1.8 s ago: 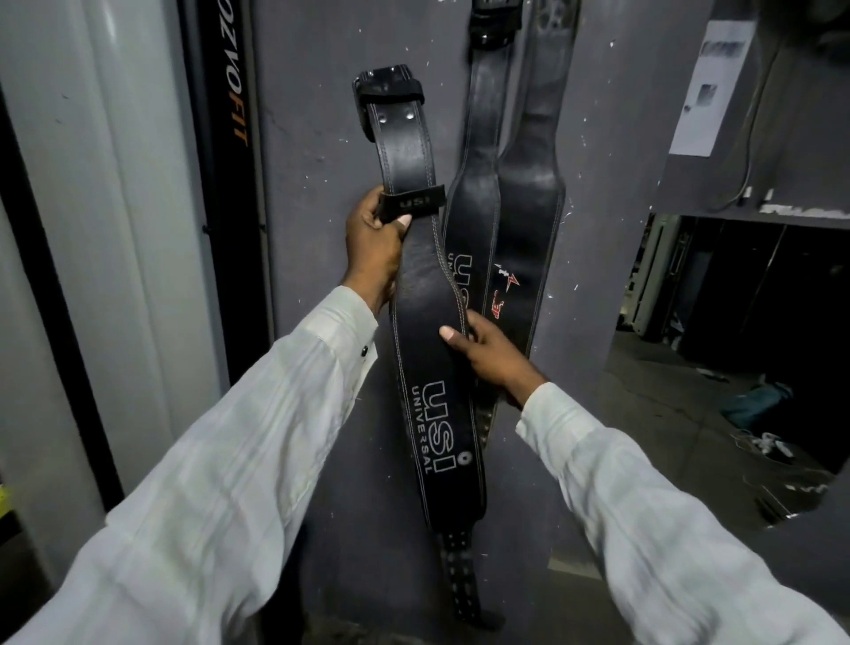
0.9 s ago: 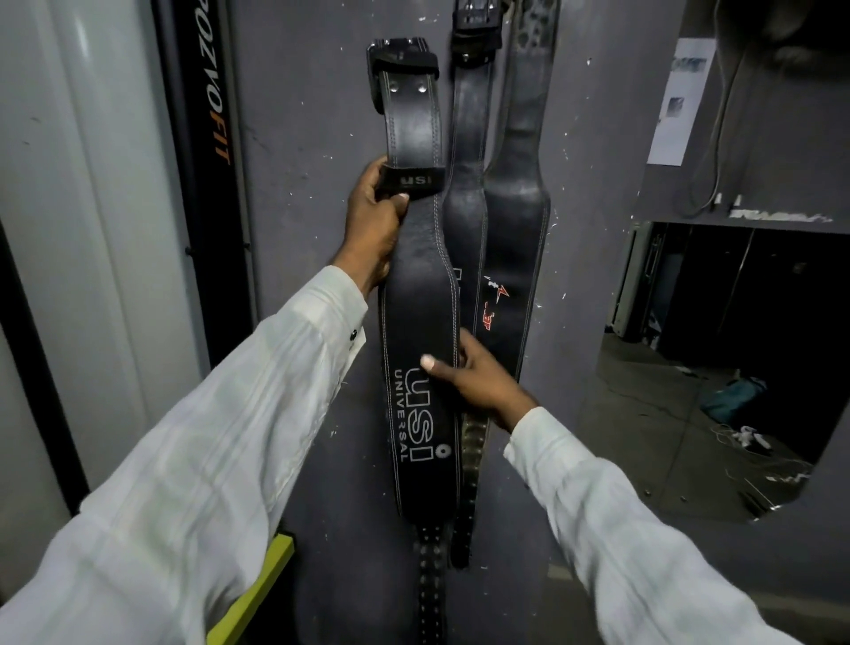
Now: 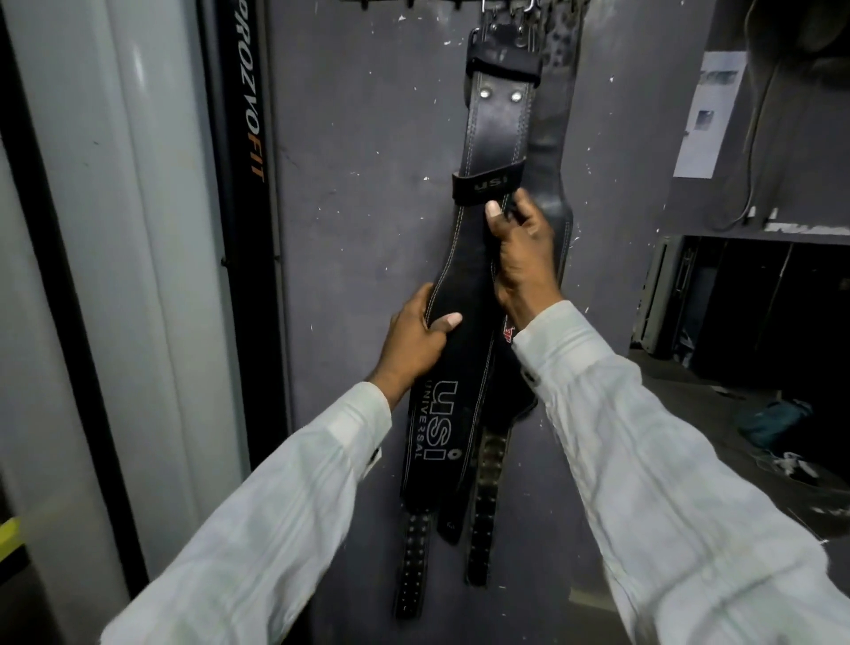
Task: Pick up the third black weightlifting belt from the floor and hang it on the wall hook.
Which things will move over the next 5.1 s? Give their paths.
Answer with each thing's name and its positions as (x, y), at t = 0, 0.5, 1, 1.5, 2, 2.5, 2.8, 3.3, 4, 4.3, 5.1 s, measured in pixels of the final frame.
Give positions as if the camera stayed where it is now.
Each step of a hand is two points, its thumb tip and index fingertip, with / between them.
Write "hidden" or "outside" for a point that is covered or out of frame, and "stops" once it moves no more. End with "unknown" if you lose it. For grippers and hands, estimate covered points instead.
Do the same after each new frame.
black leather USI weightlifting belt: (460, 339) (451, 333) (442, 321) (424, 373) (429, 408) (423, 439) (433, 438) (423, 425) (420, 294) (434, 244) (428, 251)
left hand: (458, 315)/(450, 287) (440, 355)/(433, 320) (419, 386)/(418, 355) (413, 180)/(426, 190) (436, 242)/(443, 212) (427, 188)/(429, 208) (419, 200)/(422, 197) (398, 185)/(397, 157) (440, 71)/(442, 42) (439, 19)/(451, 7) (433, 136)/(427, 98)
right hand: (479, 213)/(483, 191) (482, 210)/(489, 188) (475, 192)/(485, 173) (426, 257)/(424, 237) (463, 183)/(468, 167) (442, 235)/(463, 205) (441, 248)/(457, 208) (422, 228)/(450, 178) (436, 88)/(471, 48) (442, 41)/(457, 8) (447, 135)/(464, 91)

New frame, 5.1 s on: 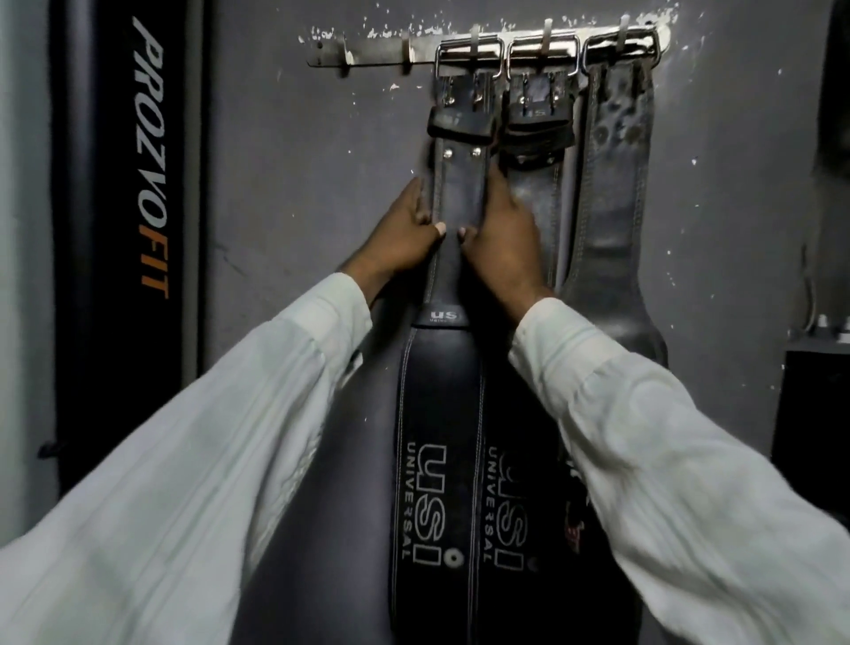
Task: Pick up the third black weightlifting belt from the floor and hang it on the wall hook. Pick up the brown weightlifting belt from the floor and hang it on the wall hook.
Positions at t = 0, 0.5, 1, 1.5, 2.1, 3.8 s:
black leather USI weightlifting belt: (440, 419) (433, 463) (414, 511) outside hidden hidden
left hand: (442, 233)/(431, 183) (446, 361)/(434, 335) (429, 428)/(416, 379) (422, 506)/(408, 457) outside unknown
right hand: (465, 231)/(488, 172) (444, 378)/(469, 361) (446, 436)/(470, 425) (445, 514)/(474, 498) outside unknown

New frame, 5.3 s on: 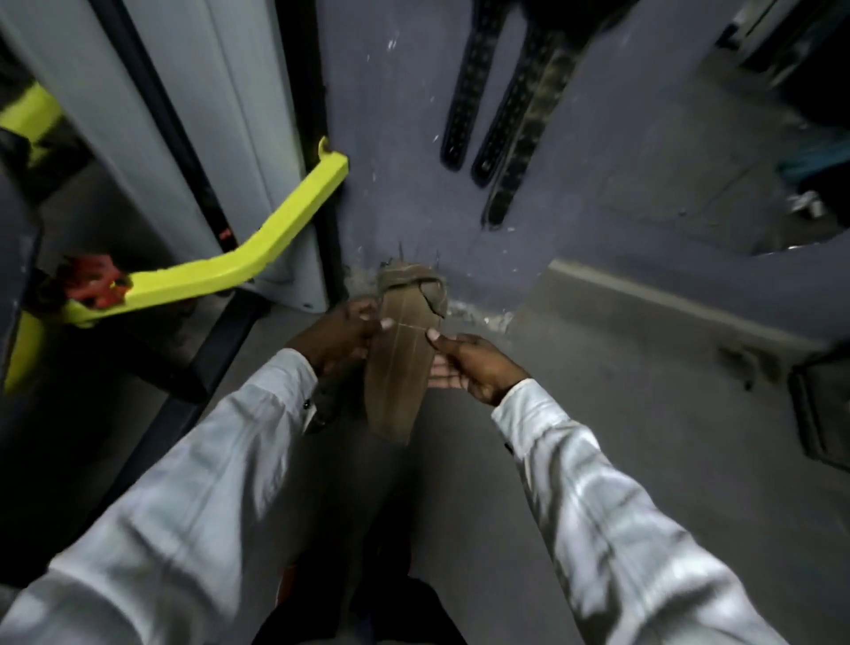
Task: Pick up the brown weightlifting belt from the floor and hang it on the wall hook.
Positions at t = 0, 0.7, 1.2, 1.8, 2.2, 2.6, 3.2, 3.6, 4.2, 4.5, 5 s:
brown suede weightlifting belt: (396, 406) (533, 167) outside outside outside outside outside outside outside outside outside
left hand: (395, 323)/(391, 324) outside outside unknown
right hand: (427, 336)/(421, 347) outside outside outside outside outside outside unknown

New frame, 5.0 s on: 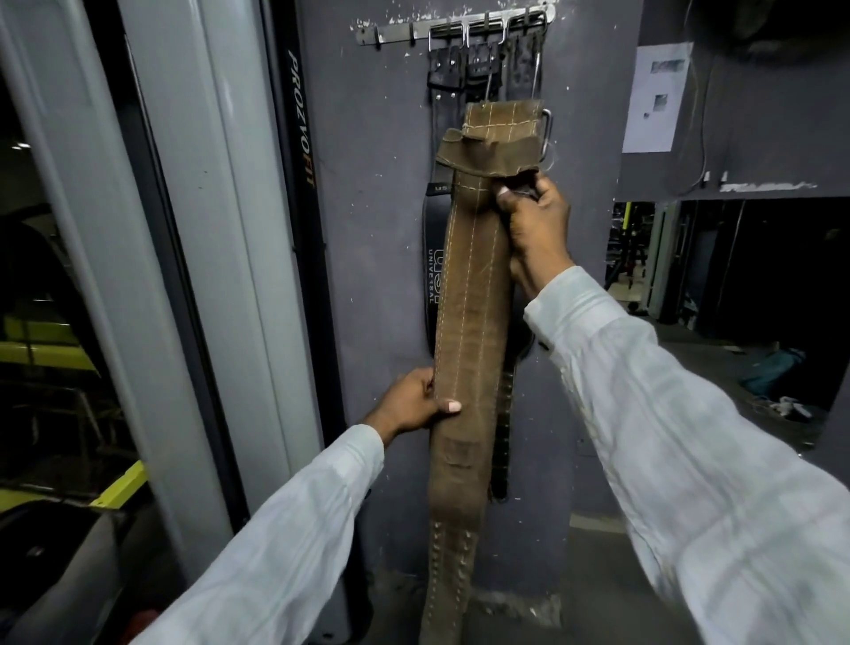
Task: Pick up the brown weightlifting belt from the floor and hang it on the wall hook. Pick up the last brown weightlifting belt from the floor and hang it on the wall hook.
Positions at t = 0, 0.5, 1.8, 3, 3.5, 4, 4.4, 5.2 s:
brown suede weightlifting belt: (469, 359) (467, 386) (402, 296) (412, 226) (405, 225) (400, 219) (402, 242) (402, 242)
left hand: (463, 410)/(459, 391) (422, 194)/(449, 242) (400, 152)/(382, 140) (398, 108)/(399, 104) (403, 172)/(404, 166) (404, 242)/(398, 242) (396, 353)/(391, 352) outside
right hand: (493, 200)/(505, 177) (471, 247)/(485, 217) (414, 163)/(436, 141) (423, 114)/(425, 88) (408, 168)/(422, 163) (409, 241)/(417, 228) (415, 346)/(423, 349) outside

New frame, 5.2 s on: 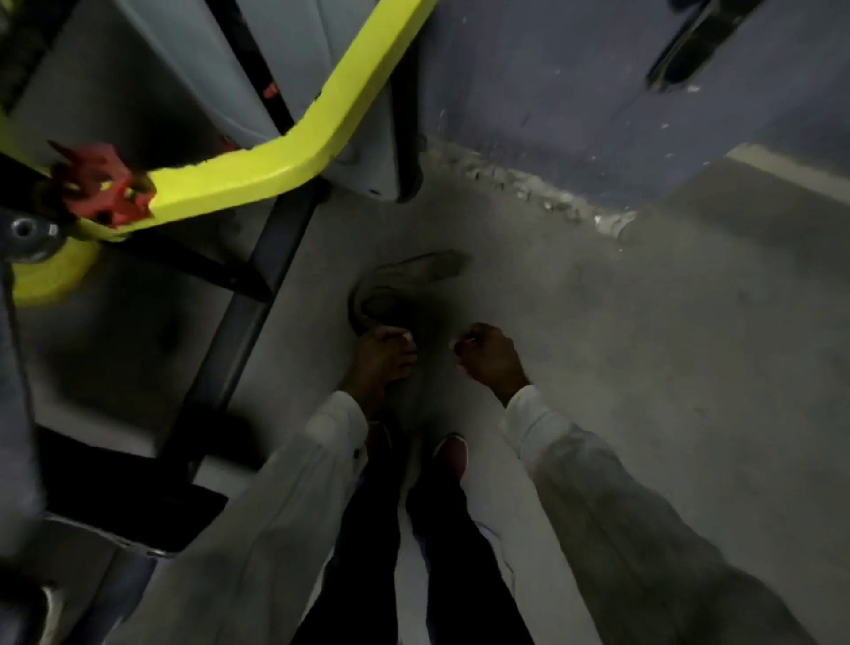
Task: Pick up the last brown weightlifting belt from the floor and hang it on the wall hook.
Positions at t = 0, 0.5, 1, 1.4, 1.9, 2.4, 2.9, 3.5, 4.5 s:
olive-brown worn weightlifting belt: (392, 290) (392, 290) (389, 313) (393, 317) (391, 323) (433, 347) (528, 313) hidden hidden
left hand: (406, 341)/(411, 339) (369, 340)/(373, 338) (384, 340)/(387, 340) (410, 332)/(401, 333) (414, 350)/(414, 345) (421, 313)/(431, 292) outside unknown
right hand: (447, 351)/(452, 357) (404, 339)/(408, 332) (414, 355)/(423, 350) (437, 343)/(440, 339) (426, 354)/(432, 344) (468, 328)/(461, 310) outside unknown

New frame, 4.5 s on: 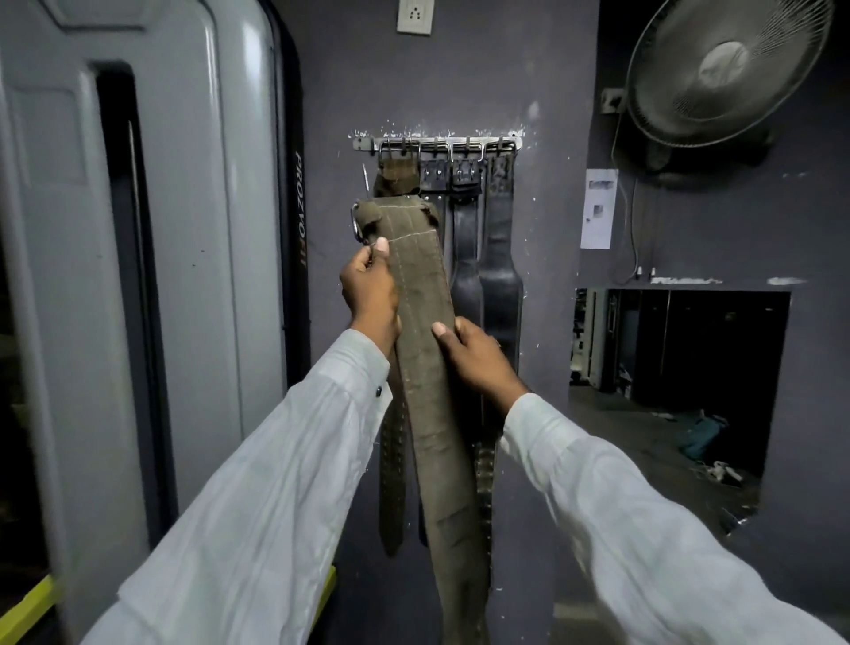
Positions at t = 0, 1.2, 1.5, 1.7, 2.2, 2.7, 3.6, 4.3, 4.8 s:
olive-brown worn weightlifting belt: (434, 419) (436, 419) (442, 435) (436, 449) (437, 445) (432, 455) (424, 466) (409, 471) (414, 491)
left hand: (385, 240)/(397, 257) (396, 239)/(407, 249) (433, 255)/(445, 262) (443, 287)/(451, 282) (445, 369)/(436, 329) (419, 412)/(420, 399) (411, 483)/(418, 447) (388, 513)/(390, 492) (393, 332)/(393, 332)
right hand: (434, 320)/(445, 344) (451, 416)/(460, 435) (470, 288)/(459, 294) (468, 279)/(456, 285) (462, 278)/(459, 273) (458, 285)/(457, 283) (452, 293)/(453, 293) (432, 304)/(437, 292) (412, 330)/(412, 316)

